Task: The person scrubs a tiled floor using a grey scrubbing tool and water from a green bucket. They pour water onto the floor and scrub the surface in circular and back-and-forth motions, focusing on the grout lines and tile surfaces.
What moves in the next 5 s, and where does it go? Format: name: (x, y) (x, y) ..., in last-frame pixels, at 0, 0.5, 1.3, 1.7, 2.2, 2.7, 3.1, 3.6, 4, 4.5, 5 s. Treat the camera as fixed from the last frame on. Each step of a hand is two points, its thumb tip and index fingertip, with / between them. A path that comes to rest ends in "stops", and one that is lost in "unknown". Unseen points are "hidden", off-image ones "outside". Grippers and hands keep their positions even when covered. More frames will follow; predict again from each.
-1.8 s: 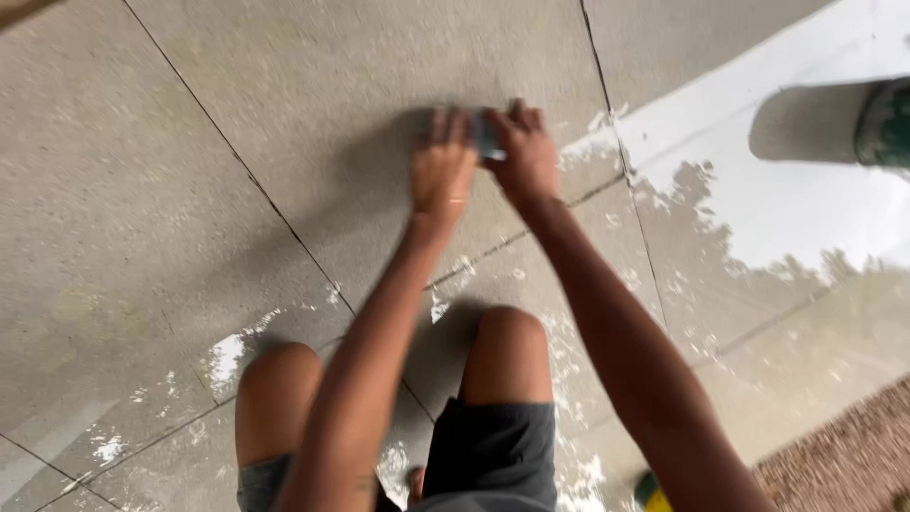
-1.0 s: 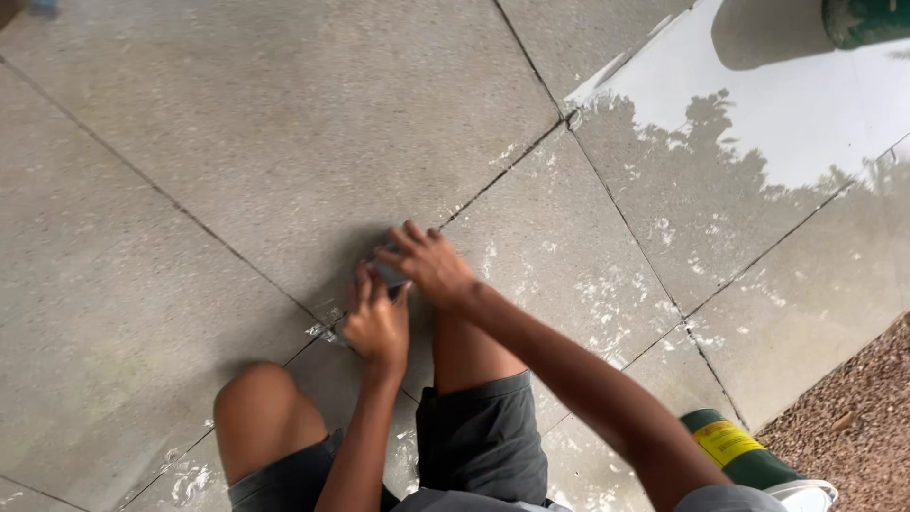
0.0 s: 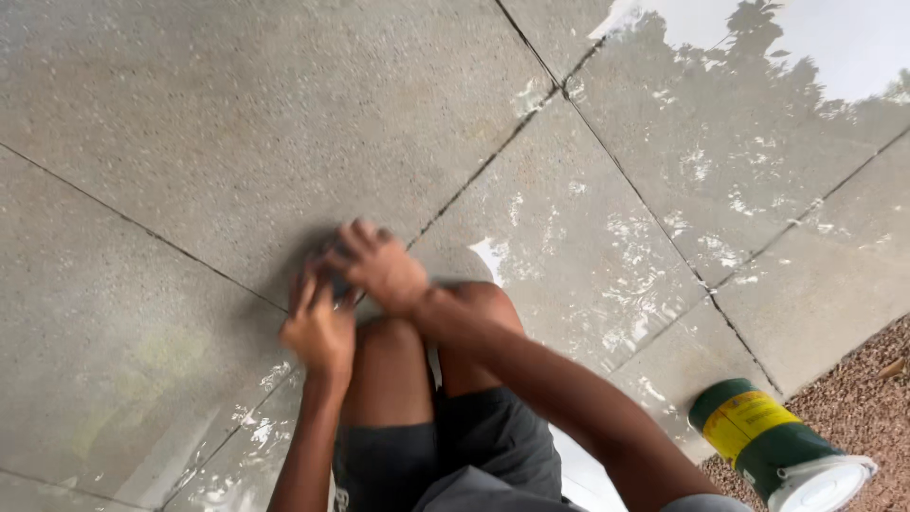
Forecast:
grey scrub brush: (338, 276) (321, 24) (195, 107) (145, 108) outside (228, 88) (261, 67) (384, 12) (178, 240) outside outside
left hand: (361, 294)/(335, 271) (347, 81)/(307, 42) (216, 146)/(173, 106) (200, 141)/(131, 102) outside (256, 121)/(225, 85) (278, 89)/(252, 65) (385, 38)/outside (223, 250)/(162, 236) outside outside
right hand: (356, 281)/(335, 260) (336, 64)/(308, 15) (241, 143)/(188, 98) (201, 107)/(141, 85) outside (283, 114)/(234, 64) (313, 99)/(259, 54) (421, 60)/outside (212, 224)/(152, 226) outside outside

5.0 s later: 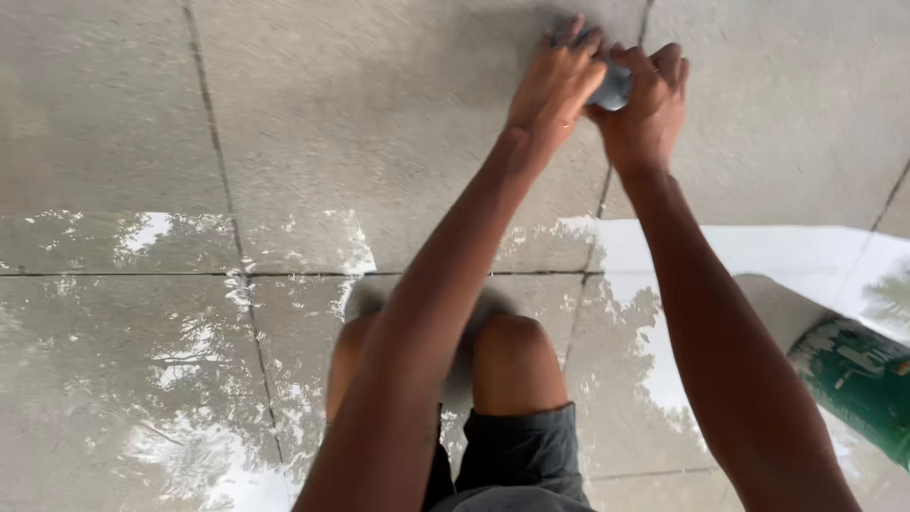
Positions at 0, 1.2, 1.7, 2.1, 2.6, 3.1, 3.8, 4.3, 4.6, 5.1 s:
grey scrub brush: (603, 78) (691, 50) outside outside (761, 36) (793, 125) (127, 186) (479, 254) (681, 276) (599, 288)
left hand: (581, 87)/(606, 54) (680, 44)/(693, 33) outside outside (743, 28)/(762, 5) (779, 135)/(792, 127) (155, 207)/(127, 168) (474, 269)/(476, 251) (677, 270)/(686, 270) (591, 296)/(599, 296)
right hand: (582, 109)/(612, 61) (679, 70)/(716, 55) outside unknown

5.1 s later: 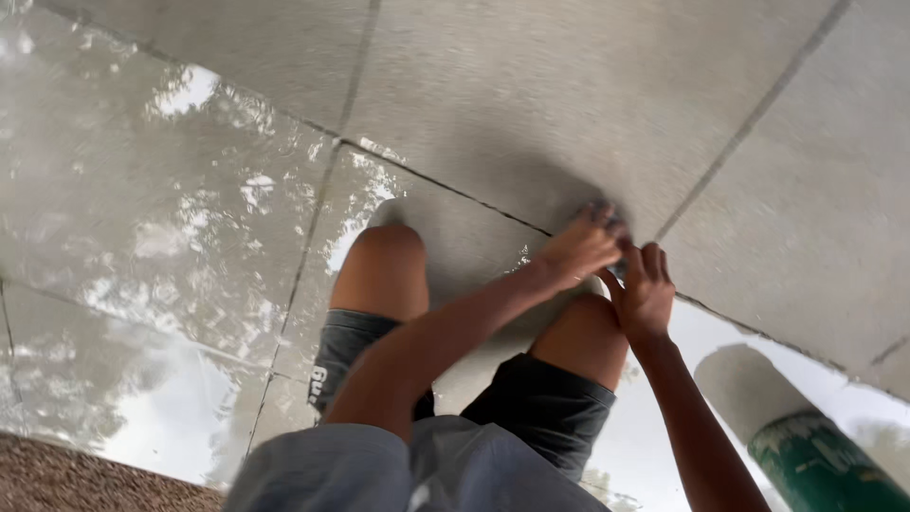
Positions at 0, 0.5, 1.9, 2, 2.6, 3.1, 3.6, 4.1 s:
grey scrub brush: (616, 249) (578, 184) (801, 260) (799, 260) (585, 95) (668, 212) outside (888, 388)
open green bucket: (825, 469) (825, 469) (825, 469) (825, 469) (825, 469) (825, 469) (825, 469) outside
left hand: (606, 253)/(613, 255) (571, 191)/(592, 188) (785, 258)/(794, 257) (787, 260)/(793, 257) (576, 120)/(587, 96) (661, 219)/(681, 206) outside (852, 402)/(893, 384)
right hand: (598, 280)/(626, 250) (555, 222)/(592, 189) (767, 288)/(805, 262) (773, 288)/(809, 263) (580, 114)/(591, 80) (669, 209)/(691, 198) outside outside

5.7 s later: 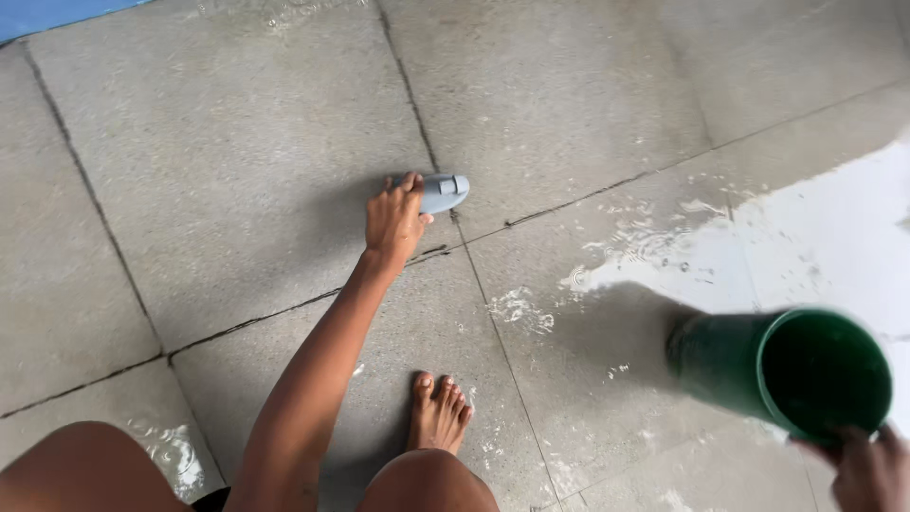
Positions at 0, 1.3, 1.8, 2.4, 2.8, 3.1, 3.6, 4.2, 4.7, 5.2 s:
grey scrub brush: (429, 193) (276, 163) (437, 226) (214, 224) (172, 251) (250, 225) (427, 166) (746, 97) (461, 125) (534, 100)
open green bucket: (785, 373) (757, 324) (799, 387) (729, 316) stops
left hand: (426, 229)/(415, 191) (288, 197)/(270, 170) (432, 249)/(426, 216) (203, 258)/(197, 212) (191, 276)/(179, 246) (252, 255)/(245, 215) (404, 206)/(407, 173) (731, 119)/(740, 91) (466, 159)/(453, 126) (533, 136)/(525, 98)
right hand: (840, 430)/(857, 421) (809, 345)/(828, 316) (828, 461)/(836, 457) (526, 318)/(522, 260) (201, 266)/(185, 243) (273, 256)/(258, 222) (450, 164)/(439, 164) (749, 112)/(756, 86) (476, 135)/(470, 115) (549, 115)/(541, 83)

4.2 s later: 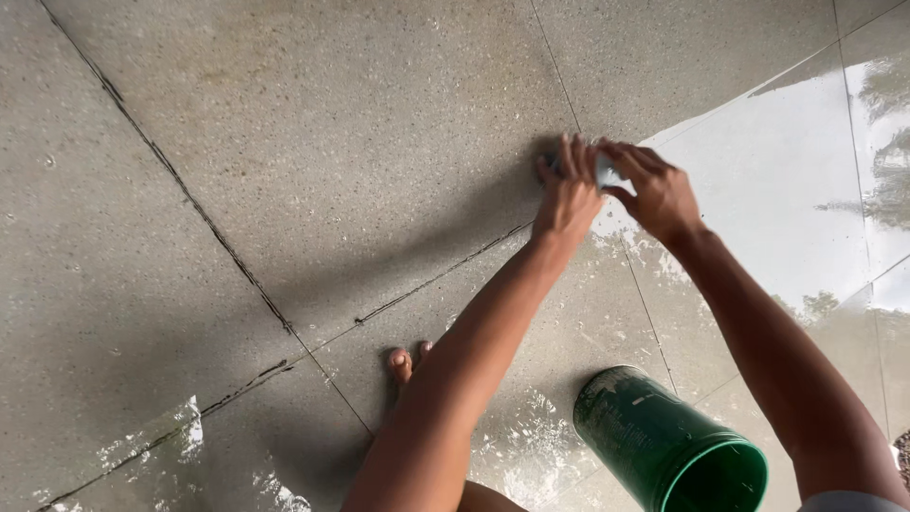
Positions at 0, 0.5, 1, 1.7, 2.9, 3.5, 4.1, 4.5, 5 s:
grey scrub brush: (594, 171) (195, 302) (310, 223) (351, 155) (497, 47) (59, 203) outside (422, 3) outside
left hand: (581, 195)/(588, 159) (224, 335)/(189, 299) (327, 262)/(299, 220) (341, 193)/(343, 148) (487, 54)/(478, 18) (87, 233)/(45, 185) (459, 6)/outside (373, 46)/outside (26, 257)/outside
right hand: (598, 195)/(603, 161) (220, 314)/(194, 300) (335, 240)/(305, 209) (367, 187)/(347, 148) (496, 84)/(494, 34) (92, 195)/(26, 179) (461, 16)/outside (421, 40)/outside (43, 238)/outside

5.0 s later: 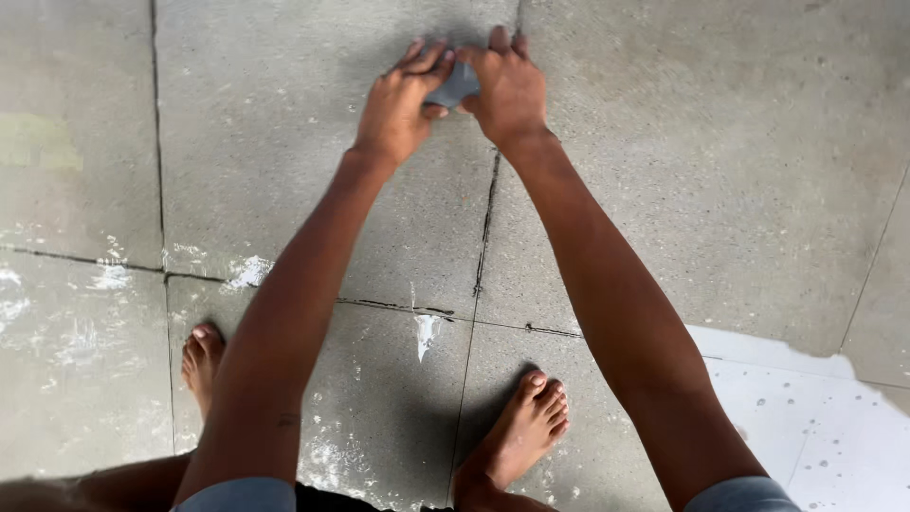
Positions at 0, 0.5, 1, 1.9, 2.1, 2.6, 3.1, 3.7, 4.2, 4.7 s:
grey scrub brush: (451, 82) (676, 165) (418, 178) (461, 4) (466, 12) (752, 37) outside (610, 19) outside outside
left hand: (452, 118)/(467, 58) (636, 183)/(672, 157) (426, 210)/(434, 165) (452, 31)/(446, 6) (451, 40)/(452, 6) (719, 92)/(738, 23) outside (614, 72)/outside outside outside
right hand: (473, 114)/(469, 61) (668, 204)/(683, 158) (443, 209)/(433, 164) (475, 52)/outside (486, 61)/(487, 0) (750, 89)/(781, 30) outside (632, 64)/outside outside outside

